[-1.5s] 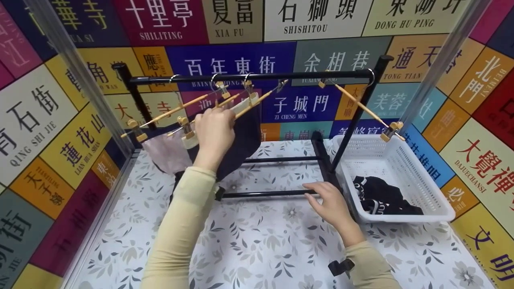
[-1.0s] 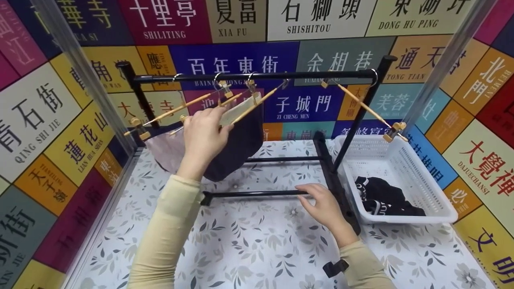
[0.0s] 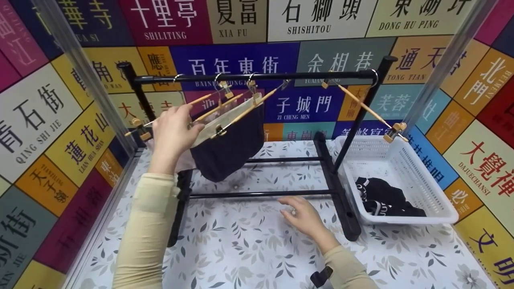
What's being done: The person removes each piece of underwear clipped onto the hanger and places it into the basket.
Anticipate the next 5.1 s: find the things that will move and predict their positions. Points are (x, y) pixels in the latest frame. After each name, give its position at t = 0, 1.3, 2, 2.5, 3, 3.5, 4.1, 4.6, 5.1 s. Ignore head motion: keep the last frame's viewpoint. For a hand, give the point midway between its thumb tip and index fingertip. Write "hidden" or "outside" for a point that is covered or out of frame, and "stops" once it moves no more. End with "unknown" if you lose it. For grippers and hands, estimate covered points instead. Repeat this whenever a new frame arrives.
navy underwear with cream waistband: (229, 144) (227, 144) (230, 144) (229, 161) (238, 176) (246, 186) (256, 193) (263, 198) (270, 200)
wooden clip hanger: (214, 111) (215, 109) (213, 109) (220, 131) (228, 155) (240, 170) (252, 185) (259, 192) (267, 194)
left hand: (203, 112) (200, 118) (196, 122) (199, 146) (208, 165) (220, 179) (231, 190) (237, 193) (244, 192)
right hand: (285, 201) (276, 189) (280, 174) (286, 177) (290, 176) (294, 175) (302, 168) (308, 175) (317, 183)

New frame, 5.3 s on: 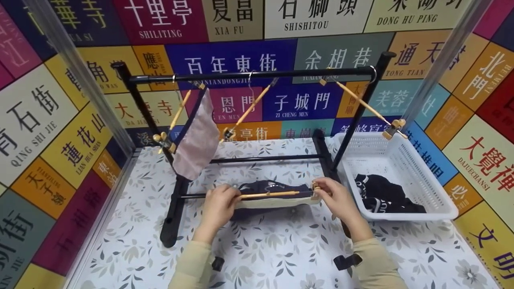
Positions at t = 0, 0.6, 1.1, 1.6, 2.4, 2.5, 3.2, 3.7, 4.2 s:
navy underwear with cream waistband: (271, 200) (274, 201) (274, 202) (277, 207) stops
wooden clip hanger: (267, 195) (271, 200) (272, 200) (273, 199) (275, 198) (275, 198) (276, 200) stops
left hand: (245, 192) (249, 196) (250, 196) (251, 196) (253, 195) (253, 195) (253, 197) (255, 197) (252, 191)
right hand: (319, 183) (321, 189) (321, 189) (322, 189) (312, 184) (309, 185) (300, 195) (302, 196) (304, 197)

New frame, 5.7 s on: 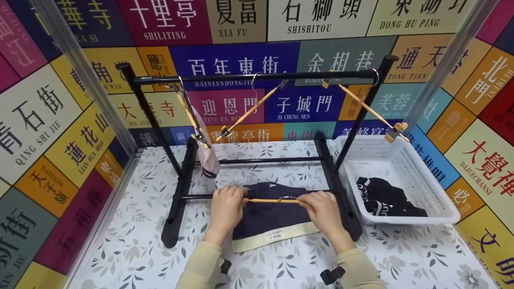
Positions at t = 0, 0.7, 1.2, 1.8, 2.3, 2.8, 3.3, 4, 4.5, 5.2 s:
wooden clip hanger: (279, 201) (279, 203) (280, 203) (280, 206) (275, 207) (272, 206) (266, 204) (248, 197) (242, 199) (237, 200)
left hand: (252, 190) (253, 193) (254, 194) (253, 197) (261, 200) (260, 203) (254, 202) (236, 198) (232, 202) (227, 205)
right hand: (303, 197) (304, 199) (305, 200) (305, 201) (300, 202) (296, 200) (291, 197) (287, 201) (285, 209) (282, 216)

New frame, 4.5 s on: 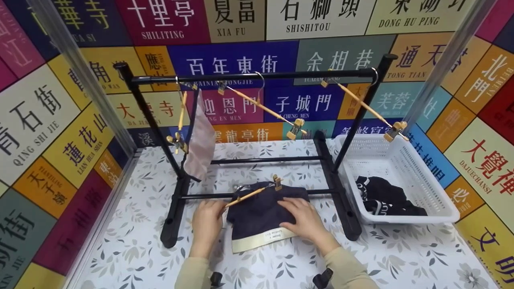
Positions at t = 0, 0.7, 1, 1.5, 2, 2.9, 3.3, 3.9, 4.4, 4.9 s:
navy underwear with cream waistband: (266, 217) (266, 216) (266, 216) (265, 215) (265, 215) (282, 212) (299, 209) (329, 193) (371, 172) (395, 166)
wooden clip hanger: (241, 199) (236, 200) (235, 200) (235, 201) (235, 201) (230, 200) (228, 198) (226, 195) (230, 194) (240, 195)
left hand: (231, 202) (226, 205) (225, 206) (225, 206) (225, 206) (221, 204) (220, 203) (218, 201) (221, 200) (231, 198)
right hand: (285, 209) (281, 215) (282, 216) (283, 218) (285, 222) (305, 206) (322, 194) (356, 177) (405, 160) (431, 156)

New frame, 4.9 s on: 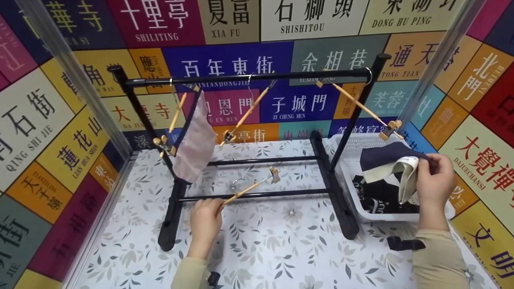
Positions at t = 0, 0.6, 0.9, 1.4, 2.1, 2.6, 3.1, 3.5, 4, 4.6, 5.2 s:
navy underwear with cream waistband: (390, 165) (385, 177) (376, 183) (376, 180) (375, 178) (381, 184) stops
wooden clip hanger: (238, 196) (243, 194) (242, 189) (232, 182) (222, 176) (216, 172) (213, 165) (214, 160) (217, 148) (209, 135) (209, 121)
left hand: (228, 199) (234, 196) (232, 193) (223, 187) (214, 182) (208, 179) (205, 174) (205, 169) (208, 159) (201, 148) (201, 131)
right hand: (426, 154) (412, 162) (392, 175) (383, 183) (377, 174) (353, 177) (339, 181) (329, 184) (320, 188) (316, 190) (308, 195)

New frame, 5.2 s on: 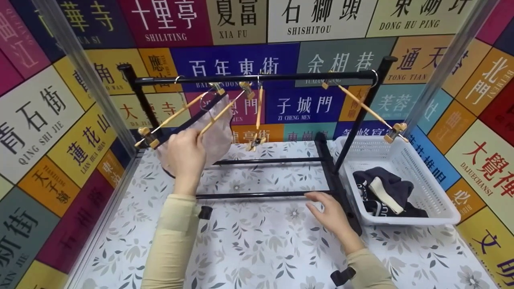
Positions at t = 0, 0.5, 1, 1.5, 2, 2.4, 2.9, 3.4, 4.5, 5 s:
wooden clip hanger: (214, 120) (214, 107) (216, 101) (215, 107) (216, 106) (215, 105) (211, 108) stops
pink underwear with dark trim: (209, 140) (209, 140) (209, 140) (209, 140) (209, 140) (209, 140) (209, 140) (209, 140) (196, 145) (196, 144)
left hand: (207, 129) (207, 116) (209, 110) (207, 118) (207, 121) (208, 119) (200, 112) (191, 125) (173, 130) (167, 127)
right hand: (311, 196) (304, 200) (301, 202) (298, 202) (294, 199) (286, 193) (284, 191) (278, 192) (272, 191) (267, 184)

